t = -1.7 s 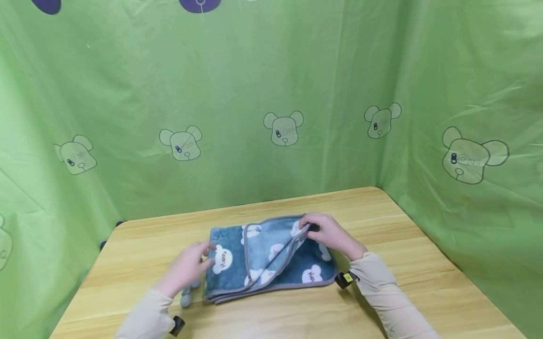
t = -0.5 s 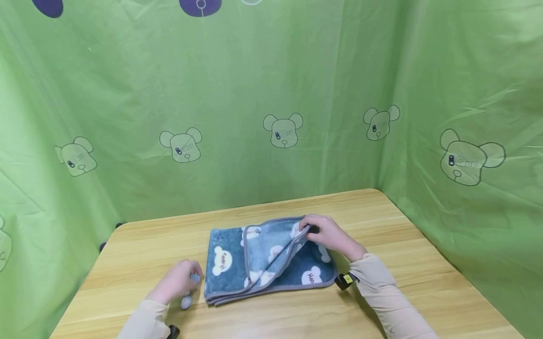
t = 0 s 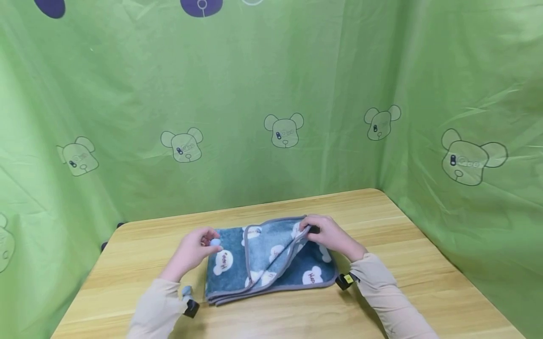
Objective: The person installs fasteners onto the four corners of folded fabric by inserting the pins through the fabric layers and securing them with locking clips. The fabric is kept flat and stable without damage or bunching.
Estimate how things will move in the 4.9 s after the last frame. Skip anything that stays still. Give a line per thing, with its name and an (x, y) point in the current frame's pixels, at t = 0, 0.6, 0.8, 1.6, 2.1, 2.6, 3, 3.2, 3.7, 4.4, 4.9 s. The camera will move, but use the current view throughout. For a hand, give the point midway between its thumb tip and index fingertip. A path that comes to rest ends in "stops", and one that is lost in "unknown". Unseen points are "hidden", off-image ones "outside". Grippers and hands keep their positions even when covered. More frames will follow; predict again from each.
round pale blue locking clip: (216, 242) (246, 219) (255, 216) (288, 222) (294, 224) (295, 225) (296, 226) (297, 227) (298, 229) hidden hidden
left hand: (235, 242) (263, 217) (272, 215) (301, 219) (306, 221) (308, 223) (309, 224) (311, 226) (313, 229) (306, 229) (281, 228)
right hand: (314, 231) (315, 231) (315, 231) (315, 234) (314, 235) (314, 235) (314, 234) (315, 233) (315, 232) (315, 225) (333, 216)

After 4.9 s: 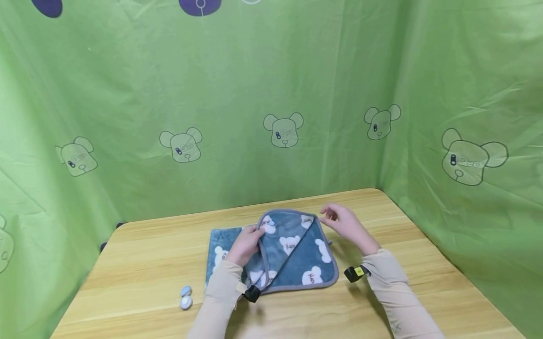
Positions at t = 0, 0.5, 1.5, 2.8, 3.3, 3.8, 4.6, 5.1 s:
small fastener pin: hidden hidden hidden hidden (339, 227) (339, 224) (323, 229) (305, 238)
left hand: (281, 228) (270, 232) (274, 222) (333, 279) (330, 279) (331, 269) (305, 233) (302, 226)
right hand: (333, 216) (342, 237) (344, 241) (348, 237) (350, 229) (352, 222) (335, 228) (316, 237)

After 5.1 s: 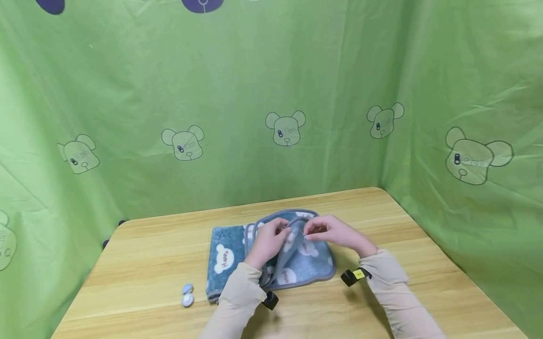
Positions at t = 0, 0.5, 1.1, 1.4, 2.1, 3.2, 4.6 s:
left hand: (304, 225) (307, 227) (308, 228) (310, 230) (310, 231) (269, 247) (205, 285)
right hand: (318, 236) (313, 233) (311, 227) (310, 223) (310, 225) (311, 229) (311, 230)

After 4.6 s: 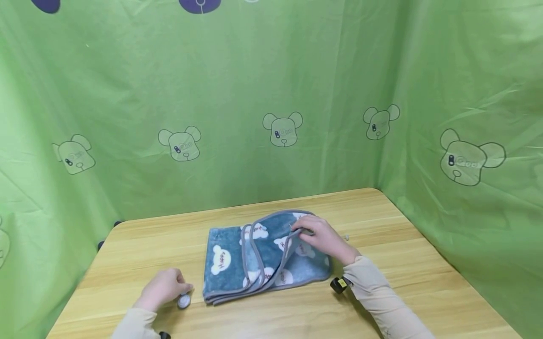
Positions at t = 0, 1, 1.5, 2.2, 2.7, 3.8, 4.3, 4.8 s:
round pale blue locking clip: (185, 290) (204, 251) (231, 231) (270, 221) (285, 222) (288, 224) (290, 226) (292, 226)
left hand: (202, 286) (225, 249) (252, 228) (284, 215) (299, 216) (302, 218) (304, 221) (311, 228)

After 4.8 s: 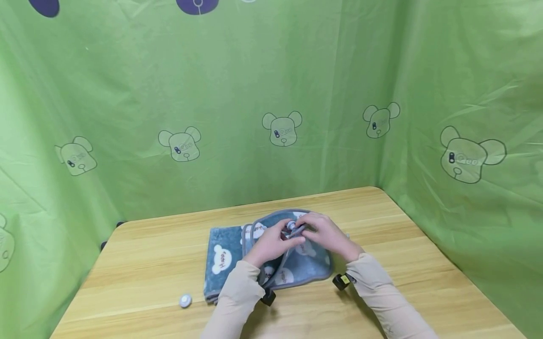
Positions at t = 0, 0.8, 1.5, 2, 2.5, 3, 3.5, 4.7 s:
teal bear-print fleece blanket: (273, 261) (271, 256) (270, 254) (270, 254) (268, 253) (268, 253) (269, 254) (260, 253)
left hand: (311, 227) (288, 229) (271, 228) (276, 225) (316, 253) (328, 274) (326, 274) (313, 242)
right hand: (310, 228) (316, 217) (349, 213) (359, 231) (359, 240) (358, 243) (357, 243) (348, 236)

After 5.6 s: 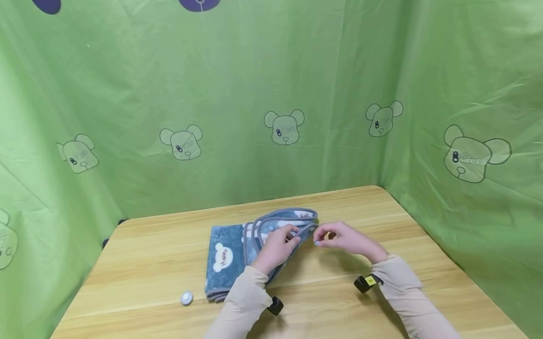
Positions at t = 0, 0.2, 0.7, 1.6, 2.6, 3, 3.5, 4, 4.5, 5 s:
round pale blue locking clip: (187, 298) (187, 298) (187, 298) (187, 298) (187, 298) (187, 298) (187, 298) (187, 298) (187, 296) (189, 283)
left hand: (313, 233) (315, 234) (317, 236) (320, 240) (308, 240) (275, 242) (227, 258) (206, 291) (206, 297) (209, 281)
right hand: (328, 242) (326, 243) (323, 239) (321, 231) (321, 237) stops

